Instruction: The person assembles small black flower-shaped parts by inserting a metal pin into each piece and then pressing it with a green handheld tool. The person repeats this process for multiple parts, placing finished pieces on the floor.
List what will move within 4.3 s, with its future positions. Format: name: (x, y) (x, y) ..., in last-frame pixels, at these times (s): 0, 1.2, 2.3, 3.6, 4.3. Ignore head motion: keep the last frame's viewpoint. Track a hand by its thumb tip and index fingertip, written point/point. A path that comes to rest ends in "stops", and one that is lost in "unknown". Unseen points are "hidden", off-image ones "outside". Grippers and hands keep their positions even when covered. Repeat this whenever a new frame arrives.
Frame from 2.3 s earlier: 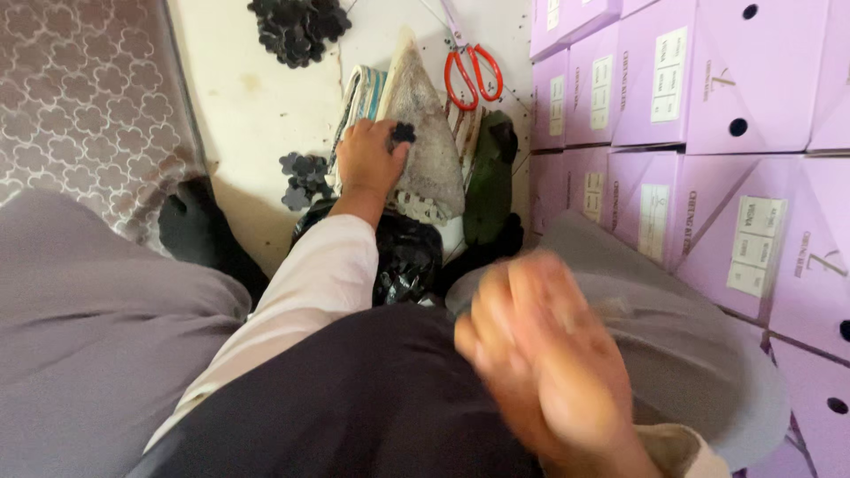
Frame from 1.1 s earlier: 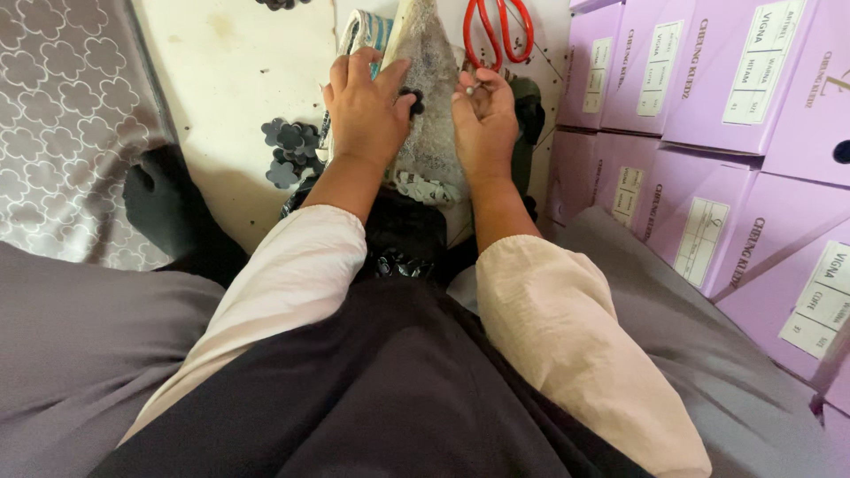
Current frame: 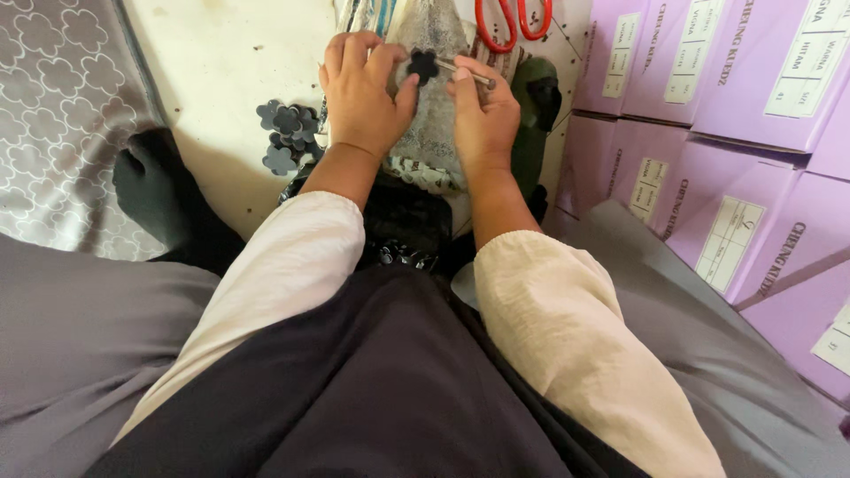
thin metal punch pin: (465, 73) (447, 81) (444, 69) stops
left hand: (412, 78)/(401, 56) (415, 76)/(402, 68) (414, 79)/(415, 59) (384, 73)/(368, 41) (423, 71)/(416, 24)
right hand: (462, 71)/(461, 59) (442, 83)/(442, 71) (437, 71)/(436, 60) stops

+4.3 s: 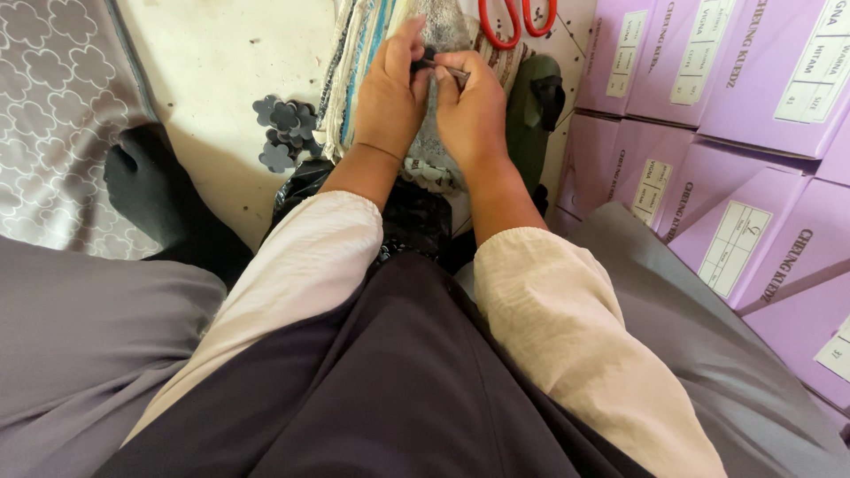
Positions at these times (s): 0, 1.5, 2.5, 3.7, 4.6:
green plastic shoe last: (529, 126) (529, 126) (546, 54) (460, 81) (527, 79)
thin metal punch pin: (449, 70) (444, 55) (434, 56) (425, 58) (441, 55)
left hand: (425, 68)/(420, 20) (438, 62)/(436, 50) (433, 61)/(428, 55) (433, 61)/(425, 57) (424, 62)/(436, 51)
right hand: (440, 70)/(442, 60) (515, 112)/(591, 109) (453, 107)/(536, 43) (435, 136)/(485, 74) (440, 127)/(519, 71)

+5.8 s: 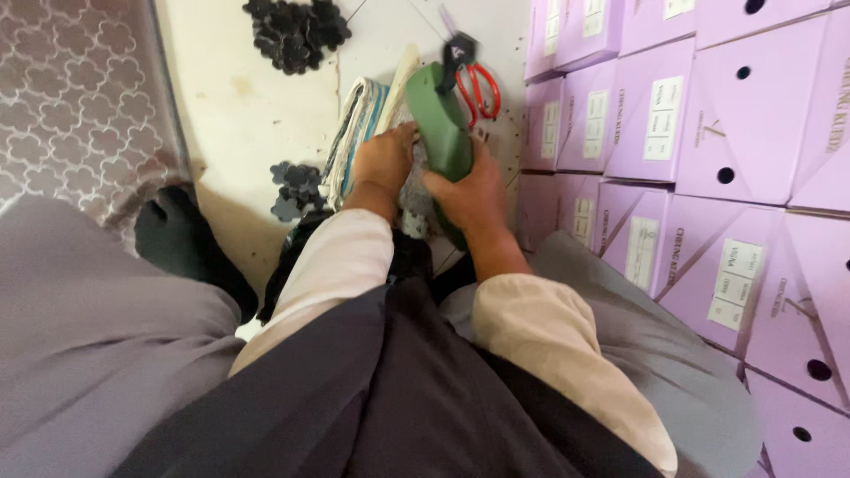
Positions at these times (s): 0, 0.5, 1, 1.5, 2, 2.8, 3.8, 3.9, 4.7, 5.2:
green plastic shoe last: (444, 137) (489, 182) (507, 187) stops
thin metal punch pin: hidden (419, 129) (428, 133) (435, 106) (434, 115) (423, 105) (460, 134) (455, 147) (447, 169) (445, 165)
black flower-shaped piece: hidden hidden (411, 129) (412, 87) (419, 93) (369, 57) hidden hidden hidden hidden
black flower-shaped piece: hidden hidden hidden hidden hidden hidden hidden hidden (295, 161) (397, 127)
left hand: (413, 132)/(415, 127) (413, 136)/(415, 114) (395, 137)/(401, 109) (408, 98)/(408, 85) (409, 97)/(409, 91) (368, 69)/(355, 59) (290, 156)/(283, 165) (290, 176)/(280, 174) (306, 171)/(288, 146) (396, 131)/(397, 113)
right hand: (427, 171)/(463, 131) (473, 186)/(525, 187) (430, 136)/(429, 126) (434, 111)/(434, 101) (438, 121)/(443, 120) (432, 114)/(427, 128) (448, 141)/(438, 144) (441, 156)/(437, 156) (438, 179)/(439, 184) (439, 174)/(444, 178)

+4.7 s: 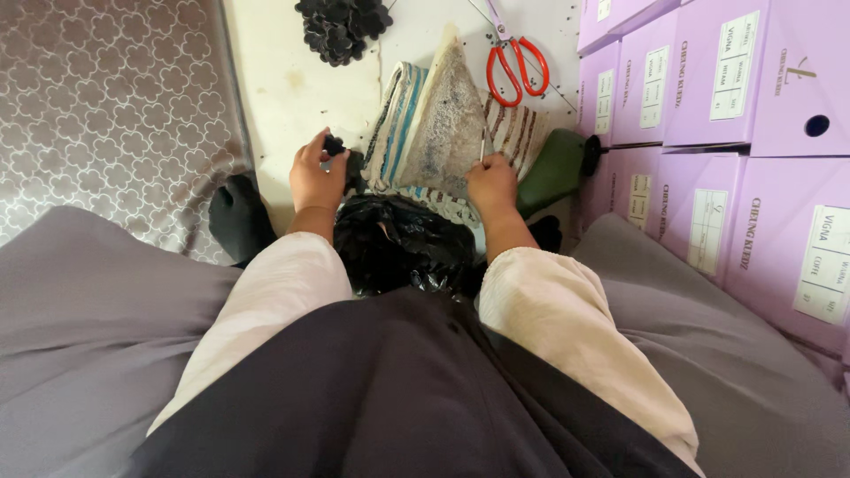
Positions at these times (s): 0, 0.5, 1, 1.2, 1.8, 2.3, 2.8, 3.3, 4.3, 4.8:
green plastic shoe last: (552, 174) (552, 174) (552, 174) (552, 174) (552, 174) (552, 174) (552, 174) (552, 174) (551, 172) (535, 100)
thin metal punch pin: (483, 150) (481, 147) (488, 123) (477, 116) (458, 122) (459, 120) (453, 119) (453, 117) (449, 111) (452, 107)
black flower-shaped piece: (332, 145) (425, 105) (443, 112) (442, 114) stops
left hand: (344, 156)/(328, 133) (426, 110)/(428, 93) (441, 121)/(420, 107) (439, 123)/(410, 113) (435, 122)/(409, 112) (432, 124)/(404, 114) (437, 122)/(403, 112) (415, 111)/(410, 92) (448, 116)/(445, 108) (448, 114)/(446, 110)
right hand: (474, 161)/(476, 167) (476, 155)/(481, 160) (482, 134)/(487, 121) (469, 118)/(475, 108) (461, 121)/(458, 118) (460, 118)/(458, 116) (454, 119)/(455, 118) (447, 116)/(448, 112) (510, 179)/(556, 198) (492, 130)/(554, 113)

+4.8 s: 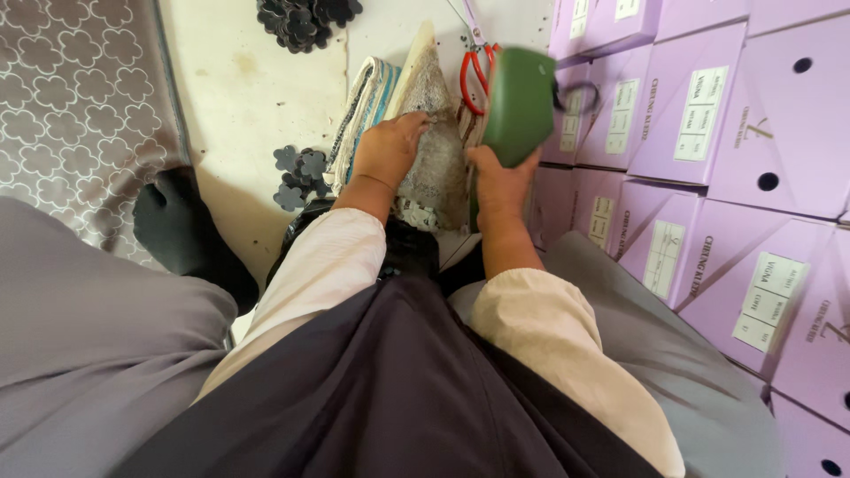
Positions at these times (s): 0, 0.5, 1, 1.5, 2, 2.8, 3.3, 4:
green plastic shoe last: (515, 119) (460, 117) (454, 118) (455, 124) (453, 125) (448, 137) (447, 137) (520, 186)
left hand: (427, 125)/(424, 120) (417, 122)/(423, 114) (423, 120)/(423, 113) (423, 125)/(424, 119) (419, 124)/(424, 120) (420, 123)/(415, 126) (420, 124)/(419, 123) (410, 142)/(405, 99)
right hand: (475, 149)/(533, 134) (438, 159)/(493, 110) (434, 160)/(484, 106) (434, 165)/(489, 116) (434, 165)/(486, 118) (434, 168)/(485, 120) (429, 176)/(477, 127) (505, 184)/(548, 210)

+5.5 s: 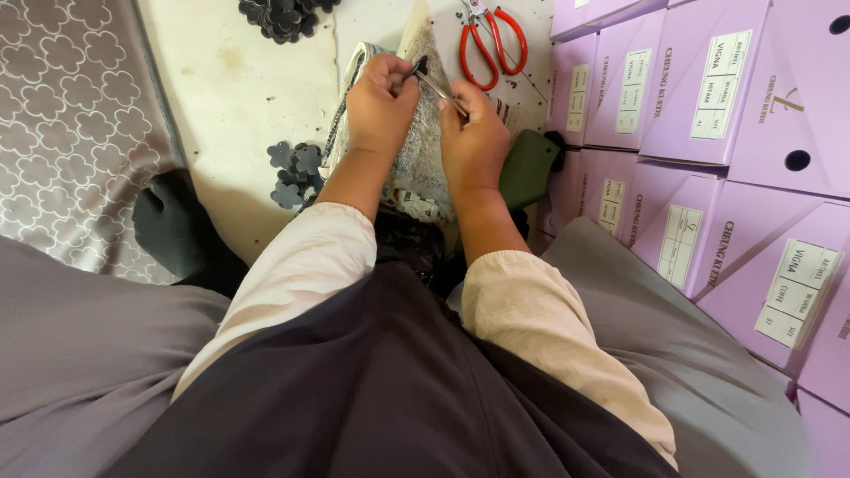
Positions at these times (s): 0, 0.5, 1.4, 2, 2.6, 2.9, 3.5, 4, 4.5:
thin metal punch pin: (440, 92) (418, 89) (454, 121) (449, 136) stops
black flower-shaped piece: (418, 68) (397, 51) hidden hidden hidden hidden hidden hidden hidden
left hand: (413, 80)/(407, 72) (392, 64)/(381, 56) (260, 129)/(256, 133) (303, 165)/(300, 144) (295, 165)/(288, 161) (307, 176)/(301, 160) (317, 177)/(307, 156) (310, 163)/(304, 158) (287, 140)/(287, 142)
right hand: (444, 101)/(453, 87) (436, 97)/(421, 117) (451, 128)/(443, 136) (447, 143)/(443, 150) (444, 148)/(441, 152) stops

